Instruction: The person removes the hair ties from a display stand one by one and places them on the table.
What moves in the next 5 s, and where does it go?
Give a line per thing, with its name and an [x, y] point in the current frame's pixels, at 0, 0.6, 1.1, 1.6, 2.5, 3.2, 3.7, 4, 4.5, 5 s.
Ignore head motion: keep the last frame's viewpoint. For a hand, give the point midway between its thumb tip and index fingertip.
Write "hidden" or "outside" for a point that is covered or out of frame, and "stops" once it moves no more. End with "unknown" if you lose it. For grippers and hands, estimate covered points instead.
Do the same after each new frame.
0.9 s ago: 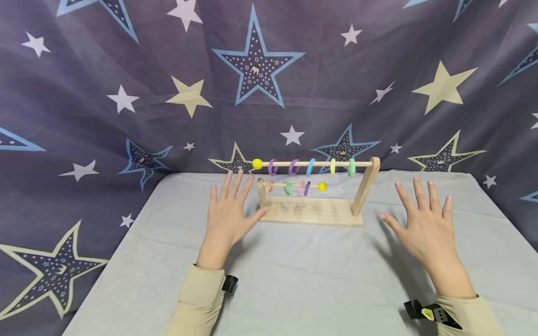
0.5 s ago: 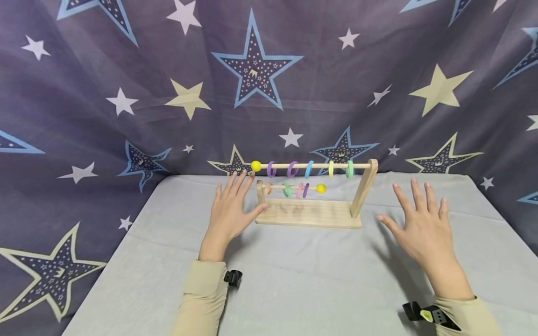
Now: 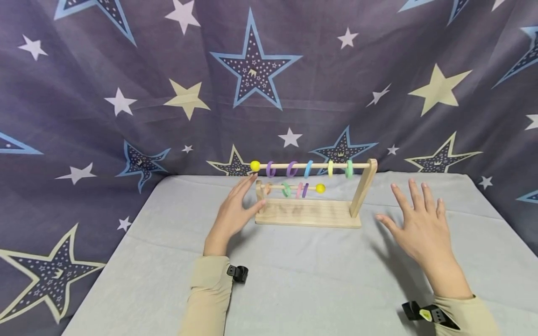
right hand: [379, 199] [378, 198] [381, 196] [369, 200] [328, 200] [308, 198] [300, 196] [298, 196] [301, 196] [305, 195]

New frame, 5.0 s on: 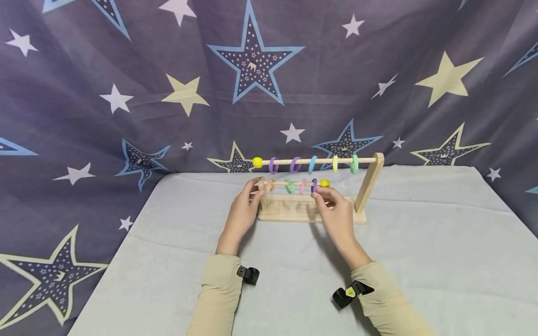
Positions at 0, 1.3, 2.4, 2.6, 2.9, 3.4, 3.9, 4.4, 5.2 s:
purple hair tie: [315, 186] [327, 185] [331, 192] [330, 193] [326, 197] [316, 202] [301, 207] [286, 211] [273, 220]
right hand: [308, 192] [319, 191] [323, 198] [322, 200] [319, 203] [311, 208] [297, 214] [282, 218] [271, 227]

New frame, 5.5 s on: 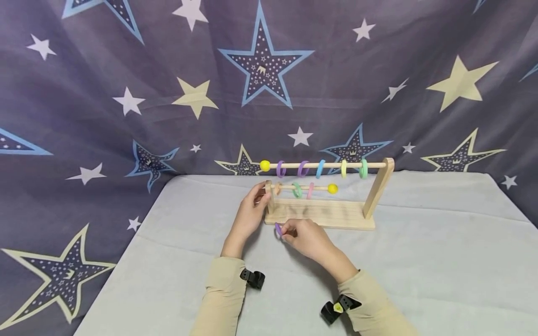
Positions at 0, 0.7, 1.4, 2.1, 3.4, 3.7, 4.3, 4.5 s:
right hand: [277, 236] [275, 237] [282, 212] [305, 195] [301, 198] [302, 199] [306, 197] [309, 196]

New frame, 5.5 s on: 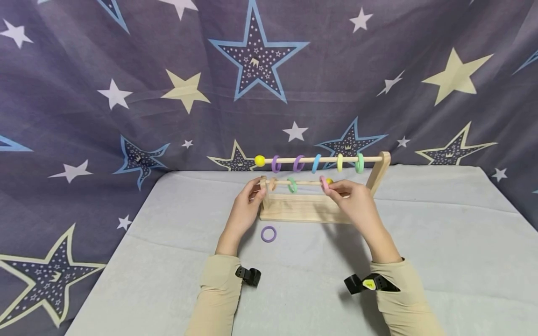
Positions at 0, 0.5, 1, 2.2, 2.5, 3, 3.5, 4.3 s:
pink hair tie: [324, 185] [330, 184] [335, 183] [338, 192] [335, 196] [331, 198] [319, 204] [305, 212]
right hand: [322, 189] [327, 189] [331, 189] [334, 200] [331, 203] [327, 206] [316, 211] [305, 218]

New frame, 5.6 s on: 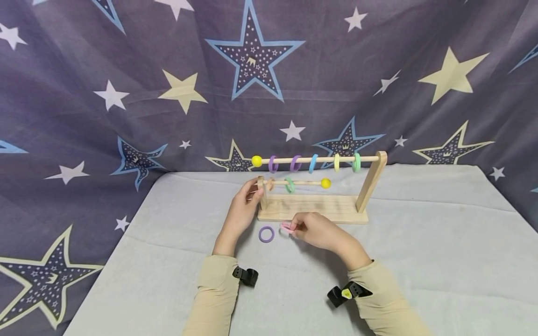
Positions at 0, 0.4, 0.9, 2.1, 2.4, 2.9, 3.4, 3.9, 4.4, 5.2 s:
mint green hair tie: [290, 186] [290, 186] [290, 186] [290, 186] [290, 186] [290, 186] [292, 185] [294, 184] [303, 183] [313, 184]
right hand: [288, 233] [287, 234] [286, 231] [290, 201] [293, 193] [289, 191] [287, 191] [290, 191] [298, 192] [308, 192]

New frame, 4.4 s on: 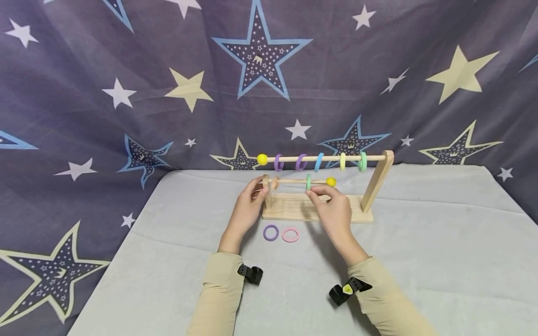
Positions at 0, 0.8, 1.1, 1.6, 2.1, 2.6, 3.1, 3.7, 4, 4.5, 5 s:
mint green hair tie: [308, 182] [318, 183] [322, 183] [326, 183] [331, 184] [336, 183] [339, 183] [338, 193] [335, 195] [328, 203] [324, 210]
right hand: [303, 190] [313, 191] [317, 191] [321, 190] [326, 190] [331, 189] [334, 191] [334, 200] [331, 203] [327, 210] [323, 216]

